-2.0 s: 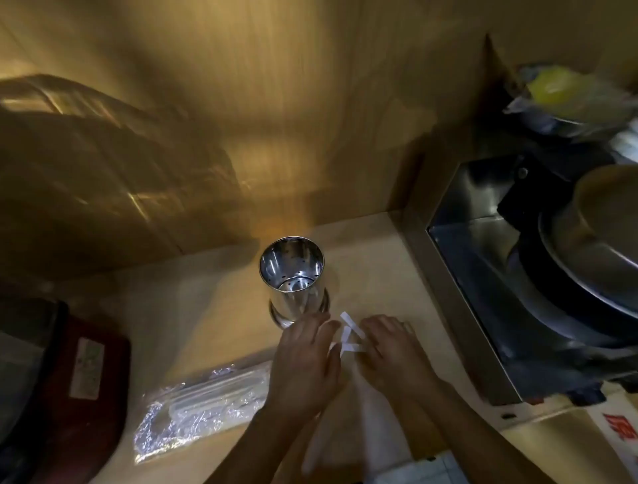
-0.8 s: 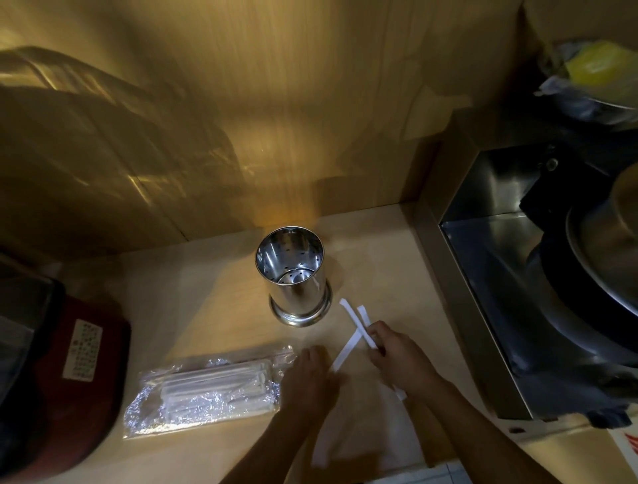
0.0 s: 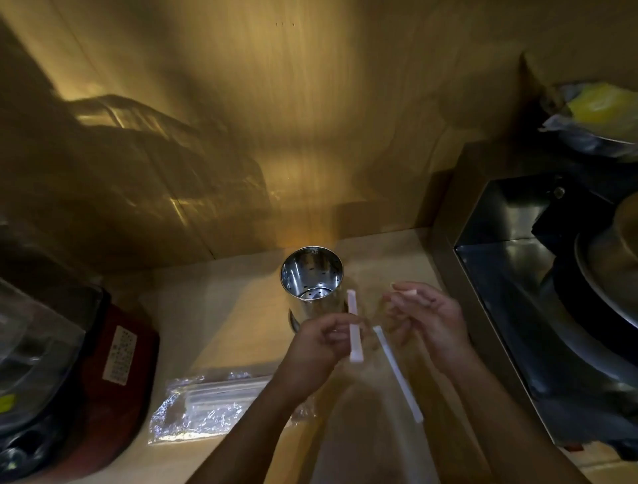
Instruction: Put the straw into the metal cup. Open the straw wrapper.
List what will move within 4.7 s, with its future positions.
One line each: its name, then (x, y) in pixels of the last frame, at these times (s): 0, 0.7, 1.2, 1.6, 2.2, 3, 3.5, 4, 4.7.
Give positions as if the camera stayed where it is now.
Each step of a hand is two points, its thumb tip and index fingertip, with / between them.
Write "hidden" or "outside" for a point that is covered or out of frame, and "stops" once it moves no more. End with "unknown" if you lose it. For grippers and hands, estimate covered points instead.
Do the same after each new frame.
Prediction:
white paper-wrapped straw: (354, 326) (292, 263) (293, 271) (294, 276) (294, 276) (294, 276) (294, 276) hidden hidden
white paper-wrapped straw: (409, 293) (330, 265) hidden hidden hidden hidden hidden hidden hidden
white paper-wrapped straw: (399, 374) (399, 374) (399, 374) (398, 374) (400, 359) (363, 238) (316, 286) hidden hidden
bundle of white wrapped straws: (229, 403) (229, 403) (229, 403) (229, 403) (229, 403) (229, 403) (229, 403) (214, 408) (239, 407)
left hand: (349, 340)/(360, 324) (293, 258)/(291, 269) (316, 271)/(313, 276) (369, 388)/(357, 352) (371, 403)/(359, 373) (367, 404)/(360, 380) (371, 416)/(364, 387) (273, 366)/(283, 362) (229, 409)/(229, 370)
right hand: (393, 300)/(390, 288) (325, 258)/(331, 268) (348, 268)/(342, 268) (389, 351)/(396, 355) (392, 368)/(391, 318) (349, 233)/(342, 244) (322, 277)/(324, 283) (273, 298)/(271, 301) (256, 405)/(254, 374)

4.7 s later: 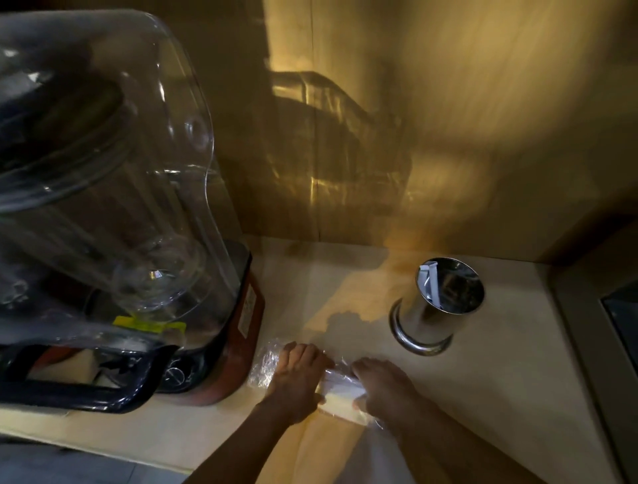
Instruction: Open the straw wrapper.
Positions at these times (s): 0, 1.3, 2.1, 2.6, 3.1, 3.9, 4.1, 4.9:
clear plastic wrapper bag: (327, 386) (343, 338) (343, 337) (341, 372) (336, 388) (340, 315) (353, 308) (393, 314)
bundle of white wrapped straws: (334, 390) (346, 359) (350, 366) (347, 409) (341, 419) (346, 374) (367, 367) (456, 368)
left hand: (326, 390)/(330, 353) (316, 376)/(322, 362) (308, 356)/(318, 343) (336, 404)/(325, 368) (345, 381)/(346, 358) (347, 235)/(344, 229) (351, 235)/(346, 223) (337, 259)/(338, 259)
right hand: (352, 394)/(350, 364) (382, 390)/(372, 369) (388, 392)/(373, 366) (386, 365)/(383, 363) (379, 354)/(374, 360) (399, 348)/(398, 352) (418, 337)/(416, 341) (469, 341)/(491, 340)

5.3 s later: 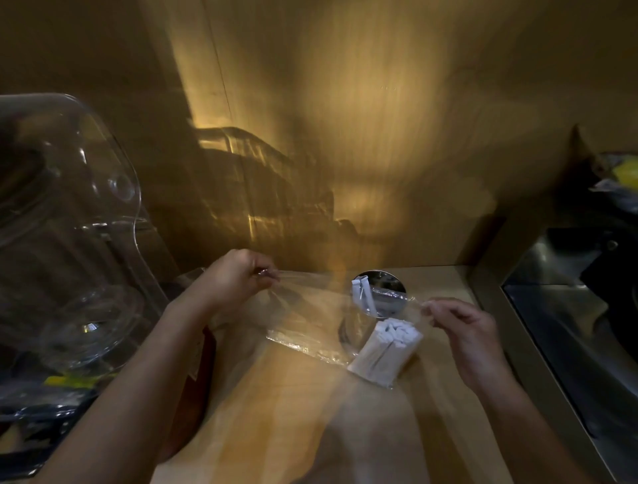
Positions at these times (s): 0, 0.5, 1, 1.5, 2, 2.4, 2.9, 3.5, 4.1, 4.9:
clear plastic wrapper bag: (324, 319) (331, 315) (324, 320) (330, 323) (331, 322) (329, 333) (325, 348) (302, 360) (306, 353) (319, 326)
bundle of white wrapped straws: (385, 351) (397, 336) (370, 350) (373, 358) (363, 356) (363, 366) (343, 366) (317, 373) (325, 369) (329, 360)
left hand: (276, 282)/(278, 282) (282, 286)/(281, 286) (286, 292)/(285, 294) (281, 297)/(284, 300) (322, 290)/(320, 290) (325, 296)/(322, 289) (322, 315)/(320, 314) (298, 330)/(299, 328) (303, 317)/(302, 314) (312, 287)/(307, 287)
right hand: (430, 308)/(424, 307) (423, 280)/(420, 286) (423, 278)/(419, 285) (417, 277)/(414, 286) (431, 282)/(431, 280) (416, 338)/(415, 339) (365, 337)/(360, 343) (313, 348)/(313, 353) (344, 347)/(339, 343) (388, 326)/(384, 318)

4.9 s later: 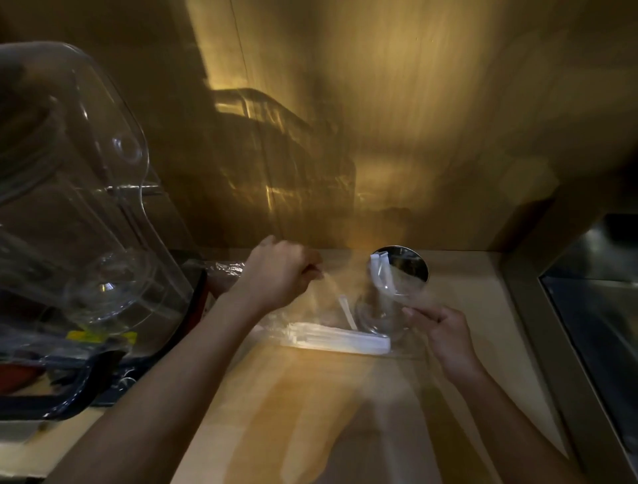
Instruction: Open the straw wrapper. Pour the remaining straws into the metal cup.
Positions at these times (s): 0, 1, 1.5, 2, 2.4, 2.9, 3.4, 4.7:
clear plastic wrapper bag: (329, 304) (411, 258) (578, 222) (574, 217) (541, 201) (489, 184) (502, 201) (485, 182)
bundle of white wrapped straws: (337, 339) (407, 314) (527, 283) (535, 292) (525, 279) (477, 260) (429, 265) (432, 263)
left hand: (323, 264)/(318, 264) (373, 211)/(373, 209) (509, 145)/(499, 144) (490, 151)/(474, 156) (449, 157)/(439, 159) (436, 154)/(433, 112) (498, 130)/(491, 144) (425, 114)/(426, 125)
right hand: (403, 310)/(400, 302) (522, 282)/(519, 280) outside outside outside (598, 153)/(596, 161) (599, 185)/(598, 192) (592, 227)/(597, 222)

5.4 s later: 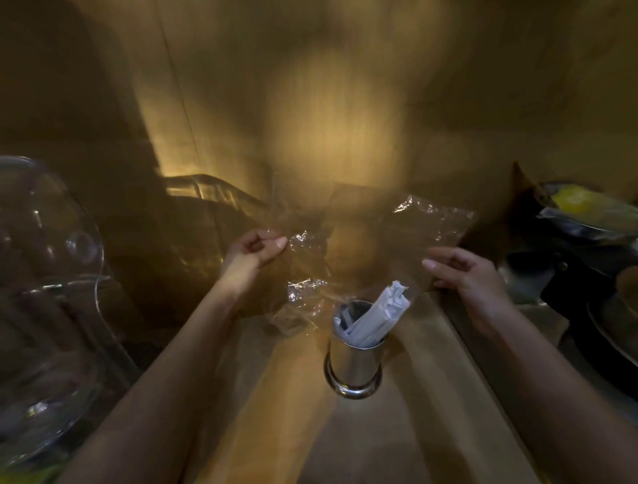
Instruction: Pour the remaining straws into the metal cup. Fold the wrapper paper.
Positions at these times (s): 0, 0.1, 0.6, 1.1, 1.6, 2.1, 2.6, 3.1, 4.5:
clear plastic wrapper bag: (359, 254) (361, 256) (352, 254) (317, 245) (352, 237) (358, 212) (376, 191) (376, 155) (327, 247)
bundle of white wrapped straws: (375, 319) (375, 320) (373, 318) (355, 322) (360, 327) stops
left hand: (284, 240)/(281, 236) (287, 257)/(286, 247) (282, 289)/(283, 283) (253, 303)/(256, 297) (286, 281)/(289, 281) (286, 266)/(288, 269) (296, 252)/(298, 256) (277, 228)/(280, 227) (238, 286)/(241, 290)
right hand: (421, 264)/(423, 251) (422, 274)/(421, 261) (419, 270)/(413, 265) (384, 244)/(379, 242) (422, 247)/(418, 247) (432, 237)/(429, 235) (452, 219)/(451, 218) (469, 189)/(466, 189) (396, 310)/(383, 290)

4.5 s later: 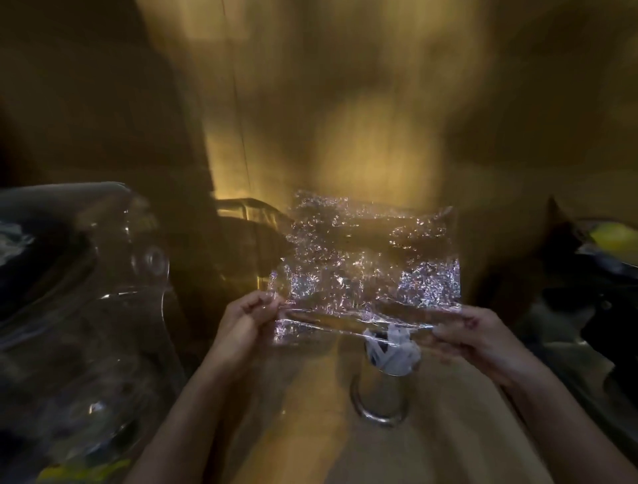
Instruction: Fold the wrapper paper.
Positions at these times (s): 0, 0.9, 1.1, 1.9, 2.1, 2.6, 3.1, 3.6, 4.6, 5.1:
clear plastic wrapper bag: (367, 271) (374, 375) (354, 361) (333, 362) (322, 368) (352, 337) (369, 346) (364, 354) (395, 428) (368, 423)
left hand: (281, 304)/(284, 307) (300, 347)/(306, 347) (292, 341)/(290, 339) (285, 341)/(285, 327) (298, 336)/(310, 329) (251, 270)/(265, 270) (323, 317)/(339, 325) (328, 338)/(323, 340) (327, 375)/(333, 374) (348, 403)/(344, 400)
right hand: (433, 337)/(419, 317) (446, 313)/(432, 296) (452, 310)/(425, 318) (435, 336)/(443, 308) (409, 345)/(404, 306) (405, 344)/(405, 335) (406, 345)/(412, 336) (416, 350)/(415, 342) (408, 374)/(399, 348) (391, 386)/(380, 352)

